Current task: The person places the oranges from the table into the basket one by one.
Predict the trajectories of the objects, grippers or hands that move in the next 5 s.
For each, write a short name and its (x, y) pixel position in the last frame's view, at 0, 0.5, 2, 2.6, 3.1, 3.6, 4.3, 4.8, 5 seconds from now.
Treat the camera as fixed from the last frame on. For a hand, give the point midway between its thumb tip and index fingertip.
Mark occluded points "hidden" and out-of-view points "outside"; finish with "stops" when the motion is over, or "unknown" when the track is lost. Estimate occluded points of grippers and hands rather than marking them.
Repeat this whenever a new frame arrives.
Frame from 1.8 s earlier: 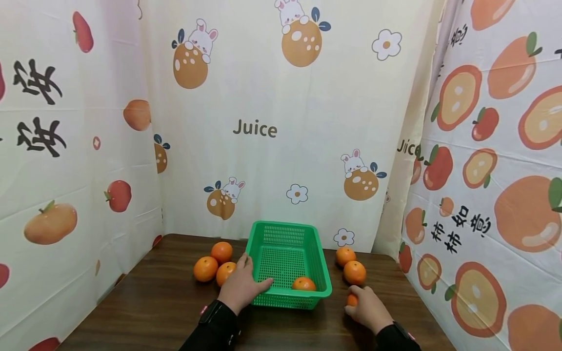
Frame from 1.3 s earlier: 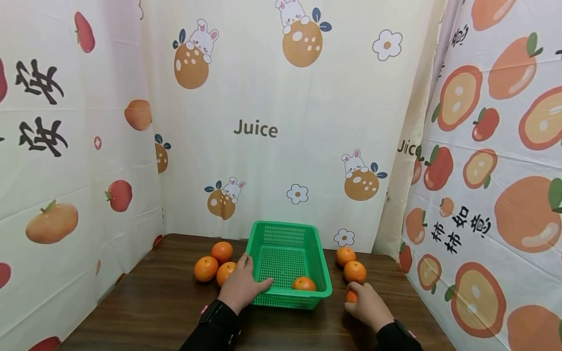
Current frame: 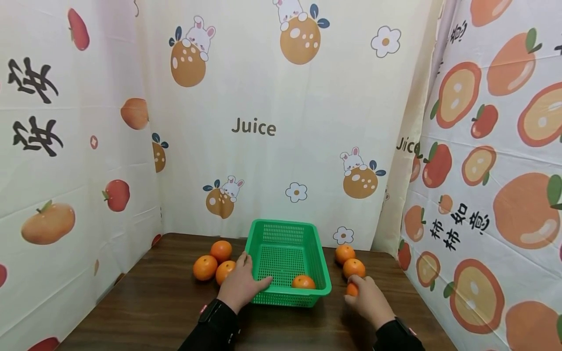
orange: (354, 291) (352, 289) (349, 279) (345, 276) (341, 274) (338, 273) (331, 272) (326, 273) (325, 273)
right hand: (348, 293) (346, 291) (344, 281) (340, 275) (336, 274) (332, 274) (324, 272) (320, 272) (318, 272)

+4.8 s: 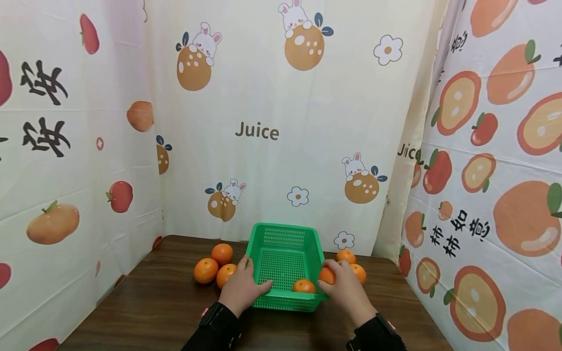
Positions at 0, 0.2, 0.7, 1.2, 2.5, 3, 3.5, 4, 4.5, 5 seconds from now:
orange: (328, 277) (327, 277) (323, 276) (322, 275) (299, 274) (296, 274) (295, 272) (292, 270) (293, 267) (286, 267)
right hand: (321, 276) (320, 276) (315, 276) (313, 276) (289, 275) (287, 276) (285, 276) (283, 275) (284, 273) (277, 272)

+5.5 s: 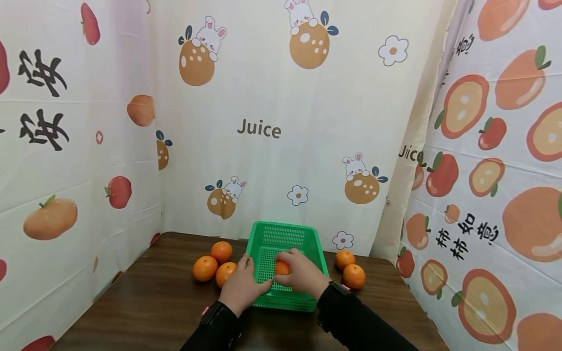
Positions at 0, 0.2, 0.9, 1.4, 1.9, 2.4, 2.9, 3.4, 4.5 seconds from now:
orange: (283, 269) (281, 270) (276, 273) (275, 272) (273, 270) (270, 272) (270, 274) (268, 277) (271, 281)
right hand: (273, 274) (271, 276) (266, 278) (265, 278) (264, 276) (264, 280) (263, 281) (261, 284) (264, 288)

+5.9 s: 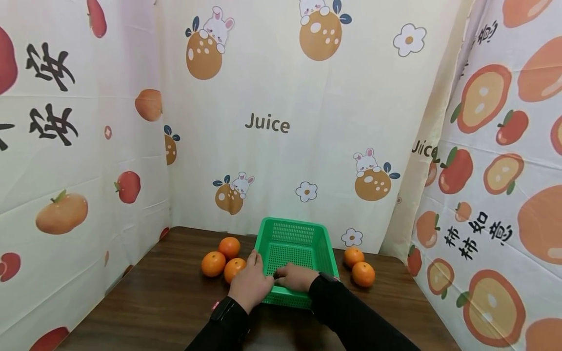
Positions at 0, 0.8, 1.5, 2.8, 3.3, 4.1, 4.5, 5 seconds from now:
right hand: (272, 283) (275, 283) (287, 279) (308, 280) (316, 275) (336, 273) (353, 268) (354, 263)

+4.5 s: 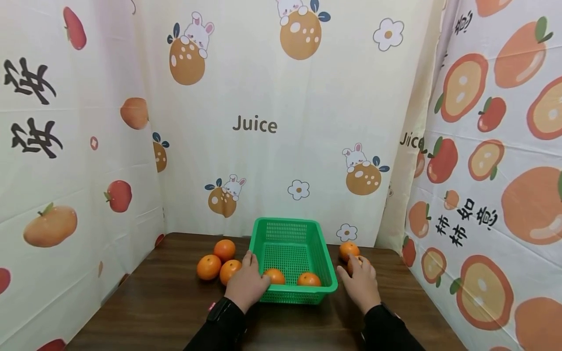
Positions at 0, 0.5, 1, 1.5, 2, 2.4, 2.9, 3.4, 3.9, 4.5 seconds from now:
orange: (357, 263) (357, 263) hidden hidden hidden hidden hidden hidden hidden (350, 297)
right hand: (345, 262) (346, 257) (343, 258) (348, 270) (351, 277) (351, 283) (343, 289) (342, 294) (343, 296) (346, 298)

